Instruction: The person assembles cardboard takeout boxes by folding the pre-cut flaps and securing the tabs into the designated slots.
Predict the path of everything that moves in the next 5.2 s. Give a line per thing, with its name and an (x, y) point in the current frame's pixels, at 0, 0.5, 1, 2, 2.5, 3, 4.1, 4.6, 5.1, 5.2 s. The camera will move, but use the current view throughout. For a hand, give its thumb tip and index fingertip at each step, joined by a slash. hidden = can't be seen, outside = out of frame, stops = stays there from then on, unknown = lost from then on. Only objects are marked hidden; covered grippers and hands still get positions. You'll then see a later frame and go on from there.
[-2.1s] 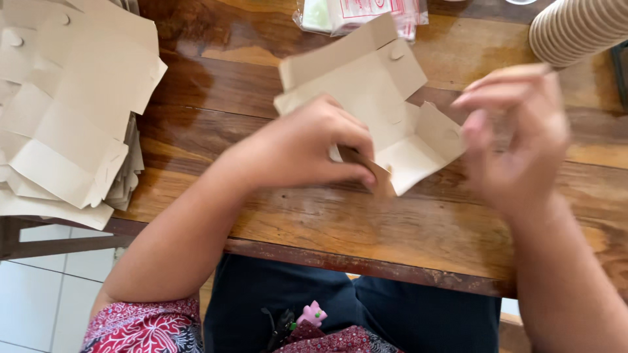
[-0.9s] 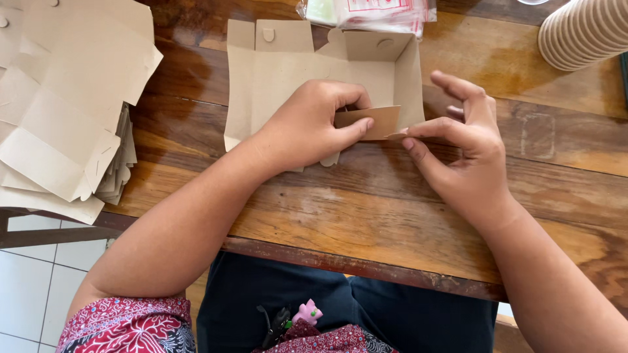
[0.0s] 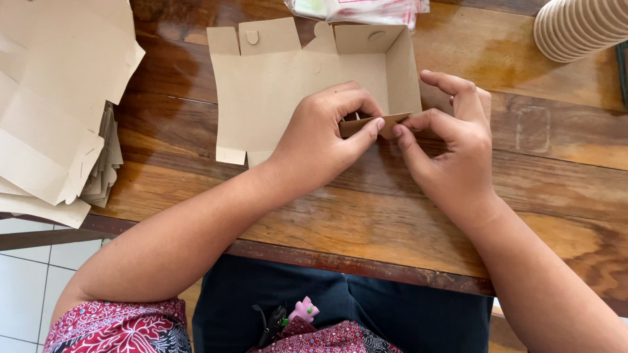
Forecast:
brown cardboard takeout box: (319, 86) (314, 90) (311, 90) (298, 93) (313, 79) (364, 138) (480, 90) (434, 103) stops
left hand: (379, 123)/(378, 130) (381, 126)/(387, 126) (382, 120)/(382, 125) (385, 140)/(369, 140) (380, 150)/(369, 152) (380, 229)/(369, 229) (369, 141)/(378, 57) (380, 149)/(369, 140) (388, 143)/(370, 146) (391, 146)/(375, 149)
right hand: (398, 125)/(403, 134) (399, 126)/(406, 130) (409, 126)/(411, 130) (391, 140)/(392, 136) (395, 146)/(406, 136) (456, 90)/(432, 94) (477, 140)/(463, 131) (421, 159)/(436, 153) (407, 158)/(414, 162) (407, 160)/(410, 167)

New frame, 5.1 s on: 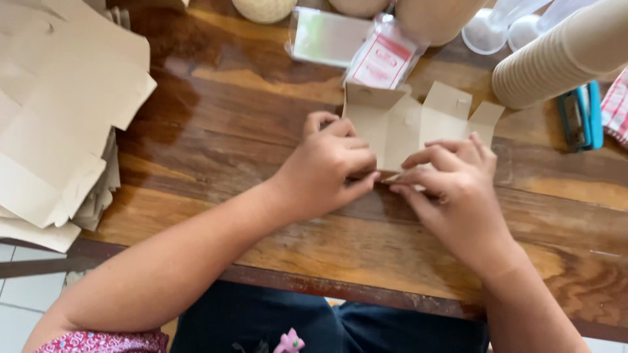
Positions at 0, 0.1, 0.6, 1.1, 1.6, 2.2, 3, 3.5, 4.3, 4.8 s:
brown cardboard takeout box: (417, 132) (417, 135) (423, 135) (429, 128) (444, 111) (402, 109) (411, 97) (408, 86) (387, 103) (409, 87)
left hand: (377, 171)/(361, 174) (380, 174)/(365, 176) (382, 172)/(389, 163) (388, 182)/(398, 169) (397, 201)/(414, 190) (378, 149)/(389, 135) (376, 137)/(384, 122) (379, 141)/(384, 126) (378, 151)/(370, 142) (376, 152)/(369, 153)
right hand: (394, 185)/(400, 189) (393, 187)/(397, 194) (425, 182)/(412, 174) (436, 178)/(417, 173) (437, 186)/(426, 184) (405, 163)/(396, 159) (400, 155)/(391, 150) (407, 148)/(392, 141) (410, 146)/(407, 150) (416, 144)/(409, 148)

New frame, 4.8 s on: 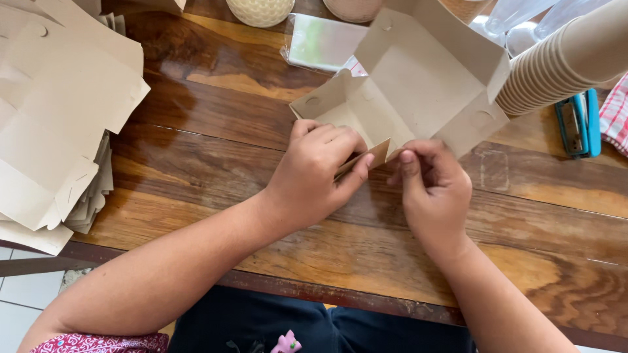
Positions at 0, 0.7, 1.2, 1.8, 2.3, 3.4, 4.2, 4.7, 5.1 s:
brown cardboard takeout box: (402, 93) (388, 102) (388, 95) (379, 102) (390, 98) (374, 103) (345, 121) (347, 123) (335, 137)
left hand: (369, 159)/(361, 159) (374, 164)/(366, 169) (377, 162)/(369, 166) (380, 166)/(368, 168) (382, 170)/(370, 167) (360, 174)/(363, 166) (354, 193)/(351, 187) (356, 191)/(352, 186) (342, 181)/(351, 183)
right hand: (409, 151)/(402, 155) (389, 167)/(389, 169) (398, 162)/(395, 159) (391, 165)/(391, 165) (396, 160)/(396, 162) (380, 172)/(380, 171) (381, 181)/(379, 193) (374, 189)/(370, 192) (383, 191)/(368, 196)

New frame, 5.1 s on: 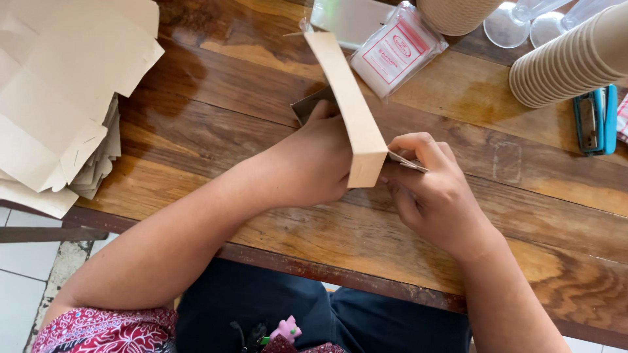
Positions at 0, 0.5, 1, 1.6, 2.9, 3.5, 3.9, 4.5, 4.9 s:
brown cardboard takeout box: (353, 118) (358, 121) (358, 116) (379, 102) (447, 184) (465, 182) (446, 169) (410, 216) (417, 223)
left hand: (357, 163)/(366, 166) (366, 166)/(368, 165) (363, 167)/(355, 171) (373, 180)/(357, 165) (371, 167)/(368, 188) (385, 150)/(375, 163) (366, 141)/(400, 142) (400, 146)/(393, 133) (378, 152)/(374, 143)
right hand: (399, 175)/(383, 180) (403, 178)/(386, 180) (398, 173)/(383, 170) (389, 164)/(387, 160) (517, 114)/(504, 108) (525, 171)/(501, 133) (496, 152)/(492, 151) (440, 169)/(427, 180) (425, 156)/(406, 146)

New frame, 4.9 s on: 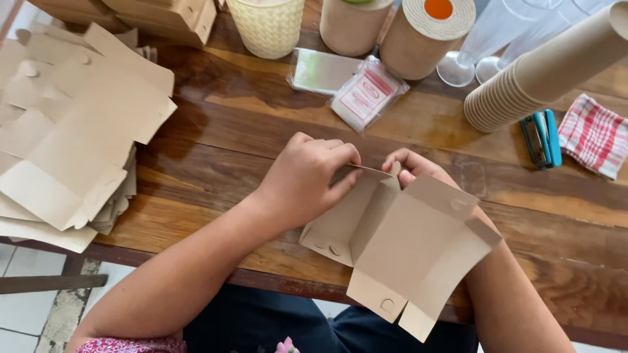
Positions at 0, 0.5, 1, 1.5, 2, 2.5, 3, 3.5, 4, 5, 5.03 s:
brown cardboard takeout box: (397, 235) (394, 245) (388, 209) (389, 220) (389, 218) (388, 220) (389, 221) (389, 224) (382, 230) (388, 220) (389, 220)
left hand: (357, 176)/(353, 168) (354, 181)/(346, 183) (348, 173)/(337, 185) (351, 175)/(353, 176) (348, 165)/(351, 167) (356, 167)/(356, 169) (363, 162)/(367, 173) (359, 182)/(371, 176) (363, 188)/(357, 184) (347, 179)/(355, 173) (345, 177)/(354, 172)
right hand: (398, 177)/(383, 171) (466, 150)/(386, 182) (384, 186)/(399, 151) (383, 177)/(386, 176) (386, 174)/(390, 176) (391, 173)/(394, 178) (384, 176)/(390, 180) (383, 177)/(388, 180) (375, 182)/(379, 184) (384, 177)/(382, 180) (386, 174)/(383, 179)

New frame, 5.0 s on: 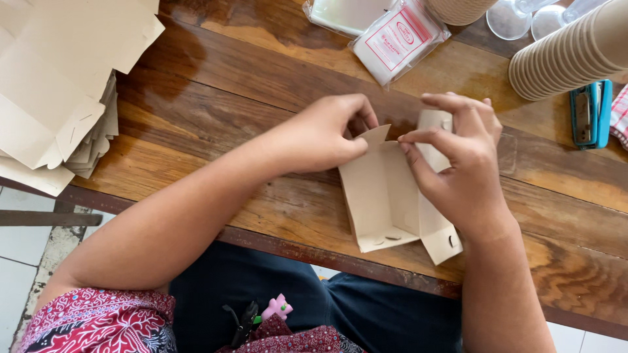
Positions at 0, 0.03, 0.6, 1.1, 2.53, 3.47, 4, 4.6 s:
brown cardboard takeout box: (404, 191) (405, 192) (412, 172) (432, 164) (423, 163) (408, 141) (378, 63) (411, 109)
left hand: (362, 141)/(372, 134) (361, 139)/(370, 134) (398, 132)/(397, 126) (413, 164)/(432, 138) (395, 127)/(404, 124) (407, 155)/(419, 147) (376, 128)/(365, 126) (409, 148)/(411, 141)
right hand: (406, 142)/(404, 146) (408, 139)/(406, 144) (416, 129)/(433, 122) (447, 132)/(442, 138) (464, 124)/(465, 137) (428, 175)/(441, 163) (553, 274)/(520, 262) (418, 160)/(431, 159)

